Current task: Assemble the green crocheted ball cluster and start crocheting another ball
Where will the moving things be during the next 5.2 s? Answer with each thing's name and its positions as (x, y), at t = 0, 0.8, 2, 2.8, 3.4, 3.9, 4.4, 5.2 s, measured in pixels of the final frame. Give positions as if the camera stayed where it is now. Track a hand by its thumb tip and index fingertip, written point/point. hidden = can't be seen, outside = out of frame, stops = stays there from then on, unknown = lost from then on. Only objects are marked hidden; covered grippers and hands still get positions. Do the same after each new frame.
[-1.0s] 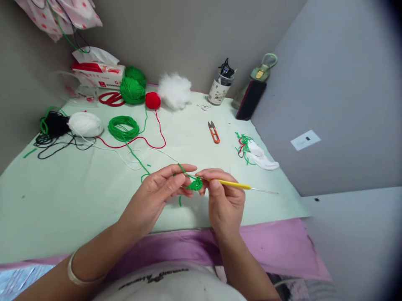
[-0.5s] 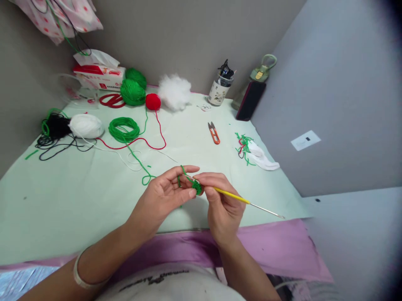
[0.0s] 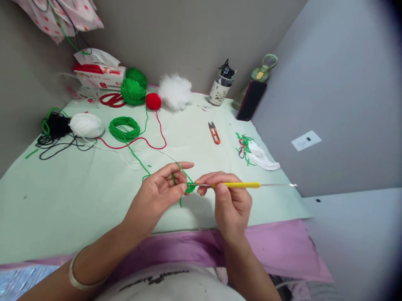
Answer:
yellow-handled crochet hook: (240, 185) (240, 185) (239, 185) (227, 198) (232, 184) (239, 186) (236, 177) (234, 202)
right hand: (219, 183)/(208, 183) (216, 181)/(205, 181) (215, 183)/(204, 183) (199, 188)/(189, 180) (207, 180)/(199, 179) (215, 183)/(203, 184) (218, 176)/(207, 176) (206, 192)/(194, 188)

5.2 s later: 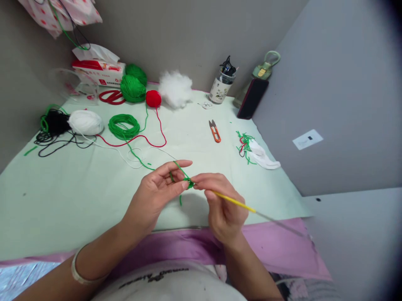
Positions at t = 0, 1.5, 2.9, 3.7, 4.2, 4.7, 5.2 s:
yellow-handled crochet hook: (235, 201) (231, 180) (224, 213) (239, 183) (230, 173) (221, 187) (186, 116)
small green crochet piece: (189, 183) (190, 181) (188, 182) (186, 183) (187, 194) (177, 194) (101, 129)
left hand: (190, 181)/(190, 162) (192, 178)/(194, 163) (191, 179)/(189, 160) (188, 177)/(190, 164) (192, 191)/(198, 167) (181, 185)/(179, 184) unknown
right hand: (206, 191)/(194, 187) (208, 177)/(199, 176) (198, 193)/(186, 188) (219, 178)/(209, 181) (219, 171)/(209, 179) (198, 181)/(188, 178) unknown

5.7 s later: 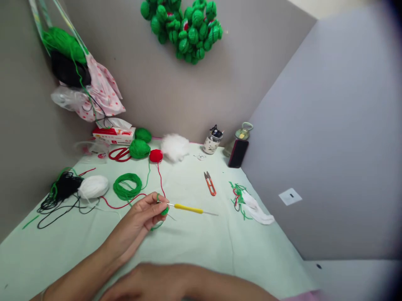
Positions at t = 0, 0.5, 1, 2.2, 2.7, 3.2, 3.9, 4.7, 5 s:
yellow-handled crochet hook: (188, 209) (172, 193) (183, 203) (189, 209) (189, 205) (203, 192) (203, 158) (202, 178) (203, 178)
small green crochet piece: (164, 211) (153, 196) (166, 204) (173, 214) (172, 212) (188, 197) (186, 161) (183, 172) (184, 172)
left hand: (168, 202)/(165, 204) (157, 190)/(153, 191) (167, 200)/(164, 205) outside unknown
right hand: (152, 234)/(151, 219) (161, 210)/(163, 215) (169, 204)/(166, 193) (174, 209)/(177, 207) (171, 209)/(176, 207) (188, 193)/(193, 193) (188, 158)/(191, 160) (184, 173)/(187, 172) (185, 174)/(189, 172)

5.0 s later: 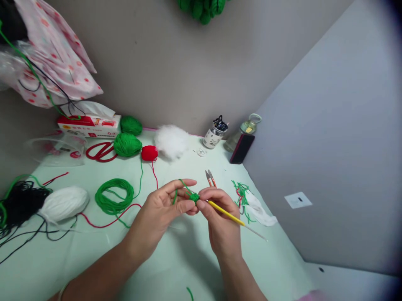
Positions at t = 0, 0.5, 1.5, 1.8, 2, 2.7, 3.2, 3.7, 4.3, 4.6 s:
yellow-handled crochet hook: (226, 213) (224, 212) (227, 214) (229, 210) (228, 213) (215, 201) (207, 198) (201, 201) (154, 239) (155, 239)
small green crochet piece: (195, 198) (195, 199) (198, 205) (204, 200) (200, 201) (189, 201) (188, 200) (186, 203) (166, 211) (164, 212)
left hand: (198, 197)/(195, 182) (195, 194)/(198, 184) (197, 195)/(196, 185) (197, 195)/(197, 187) (197, 197)/(197, 188) (193, 192)/(189, 193) (188, 190)/(185, 190) (182, 192)/(181, 191) (177, 213)/(174, 210) (174, 215)/(172, 210)
right hand: (197, 202)/(202, 201) (198, 201)/(202, 201) (202, 205)/(209, 205) (209, 199)/(215, 202) (206, 200)/(212, 201) (207, 197)/(202, 198) (188, 206)/(192, 196) (193, 207)/(189, 211) (178, 216)/(178, 224) (179, 210)/(182, 218)

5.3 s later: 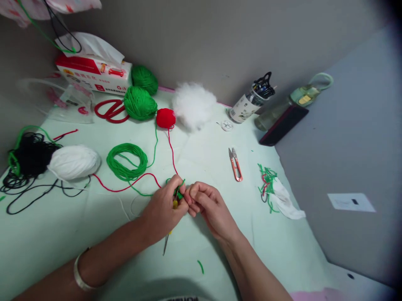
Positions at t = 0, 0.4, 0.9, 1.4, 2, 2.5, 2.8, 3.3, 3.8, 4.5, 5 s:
yellow-handled crochet hook: (171, 219) (169, 223) (186, 214) (186, 213) (185, 209) (184, 217) (192, 216) (188, 220) (189, 221) (183, 222) (183, 224)
small green crochet piece: (179, 193) (179, 196) (184, 190) (185, 192) (183, 189) (188, 193) (188, 188) (186, 190) (184, 195) (183, 198) (186, 201)
left hand: (183, 200)/(182, 196) (182, 201)/(182, 199) (188, 195)/(186, 181) (188, 190)/(184, 185) (184, 187)/(177, 181) (182, 196)/(188, 202) (187, 189)/(188, 198) (185, 193)/(183, 192) (184, 192)/(185, 193) (181, 193)/(185, 197) (182, 193)/(187, 200)
right hand: (190, 194)/(194, 203) (192, 195)/(195, 204) (198, 188)/(195, 192) (200, 186)/(199, 192) (198, 189)/(198, 194) (197, 189)/(198, 193) (190, 200)/(185, 201) (191, 200)/(182, 200) (190, 198)/(182, 198) (188, 195)/(187, 198) (186, 195)/(186, 199)

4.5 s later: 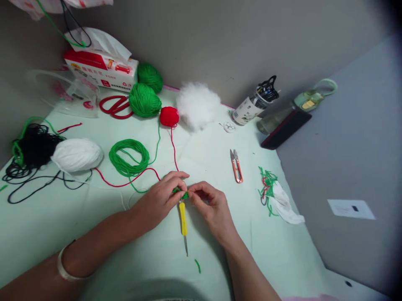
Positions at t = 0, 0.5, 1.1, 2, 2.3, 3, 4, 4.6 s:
yellow-handled crochet hook: (183, 220) (184, 221) (189, 223) (197, 212) (196, 210) (194, 217) (181, 207) (185, 212)
small green crochet piece: (185, 196) (187, 199) (190, 200) (189, 188) (188, 188) (186, 191) (174, 181) (177, 189)
left hand: (182, 190)/(186, 195) (183, 191)/(188, 198) (187, 193)/(188, 198) (187, 187)/(187, 194) (187, 192)/(185, 197) (186, 191)/(188, 185) (179, 179)/(175, 173) (185, 194)/(185, 186)
right hand: (190, 193)/(189, 196) (188, 193)/(187, 196) (191, 193)/(190, 194) (193, 194)/(189, 194) (193, 195)/(190, 198) (191, 196)/(191, 198) (206, 187)/(204, 189) (188, 194)/(183, 198)

